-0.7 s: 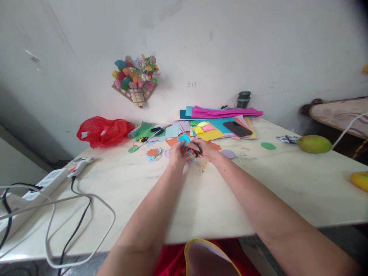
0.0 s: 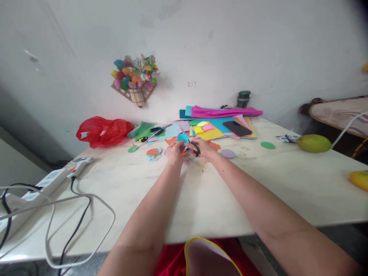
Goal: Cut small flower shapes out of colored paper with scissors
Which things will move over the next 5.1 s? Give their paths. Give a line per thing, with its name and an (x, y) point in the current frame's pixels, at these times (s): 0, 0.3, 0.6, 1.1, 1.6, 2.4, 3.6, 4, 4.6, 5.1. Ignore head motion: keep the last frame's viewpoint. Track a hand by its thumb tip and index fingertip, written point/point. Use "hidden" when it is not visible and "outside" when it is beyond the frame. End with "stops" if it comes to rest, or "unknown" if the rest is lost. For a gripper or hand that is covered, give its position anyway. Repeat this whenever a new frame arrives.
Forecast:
black-handled scissors: (191, 145) (193, 145) (194, 144) (197, 147) (195, 145) (194, 149) (197, 151) stops
blue paper flower: (183, 138) (182, 140) (182, 141) (184, 143) (182, 142) (186, 145) stops
left hand: (184, 139)/(179, 144) (183, 139)/(177, 143) (184, 141)/(177, 143) (185, 143)/(178, 145) (184, 142)/(178, 145) (189, 144)/(182, 148) stops
right hand: (180, 145)/(190, 148) (180, 147)/(191, 148) (184, 146)/(193, 148) (187, 148)/(195, 152) (193, 151)/(197, 149) (194, 153)/(194, 152) (193, 144)/(191, 145) (194, 142)/(193, 142) (193, 143)/(193, 145) (190, 143)/(193, 145)

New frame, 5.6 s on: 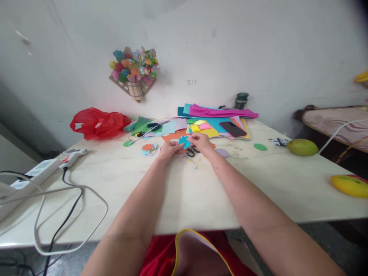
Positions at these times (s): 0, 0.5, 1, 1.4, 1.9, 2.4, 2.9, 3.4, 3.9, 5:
black-handled scissors: (191, 150) (191, 150) (191, 150) (191, 150) (191, 150) (190, 146) (191, 142) (191, 138) stops
blue paper flower: (185, 142) (188, 136) (202, 142) (206, 148) (208, 149) (210, 149) hidden hidden hidden hidden
right hand: (185, 138)/(190, 140) (189, 132)/(195, 135) (201, 141)/(207, 139) (209, 147)/(207, 145) (194, 143)/(195, 140) (192, 150)/(188, 145) (186, 143)/(183, 140) (183, 140)/(187, 136) (185, 141)/(186, 135) (184, 141)/(185, 135)

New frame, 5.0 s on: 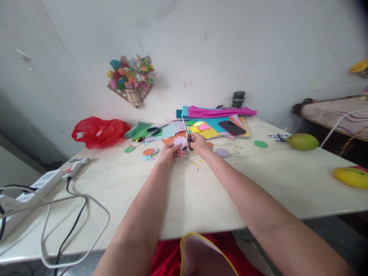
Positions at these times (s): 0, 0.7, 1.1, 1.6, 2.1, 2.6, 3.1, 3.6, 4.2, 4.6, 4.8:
left hand: (184, 143)/(182, 146) (180, 145)/(181, 138) (179, 140)/(179, 140) (183, 142)/(181, 143) (186, 147)/(184, 146) (185, 144)/(181, 145) (180, 141)/(178, 143) (184, 144)/(181, 146) (184, 145)/(181, 146) (182, 143)/(179, 143) (181, 142)/(178, 142)
right hand: (185, 144)/(184, 137) (184, 138)/(190, 136) (183, 140)/(189, 135) (183, 141)/(189, 136) (186, 143)/(190, 137) (184, 142)/(190, 137) (182, 144)/(186, 147) (184, 144)/(189, 139) (184, 145)/(187, 138) (183, 147)/(186, 142) (182, 148)/(186, 144)

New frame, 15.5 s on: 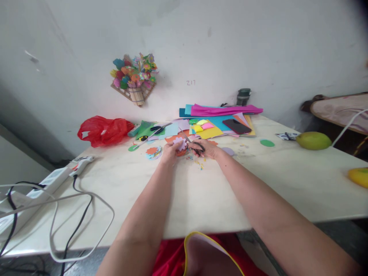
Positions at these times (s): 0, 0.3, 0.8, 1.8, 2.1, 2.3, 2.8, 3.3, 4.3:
lavender paper flower: (181, 143) (184, 144) (187, 149) (181, 142) stops
left hand: (186, 140)/(183, 141) (189, 143)/(186, 144) (193, 149)/(191, 150) (184, 138)/(183, 140) stops
right hand: (184, 147)/(192, 149) (187, 143)/(192, 139) (192, 144)/(191, 138) (185, 144)/(189, 144) (183, 146)/(191, 148) (183, 148)/(191, 150) (184, 150)/(190, 150) stops

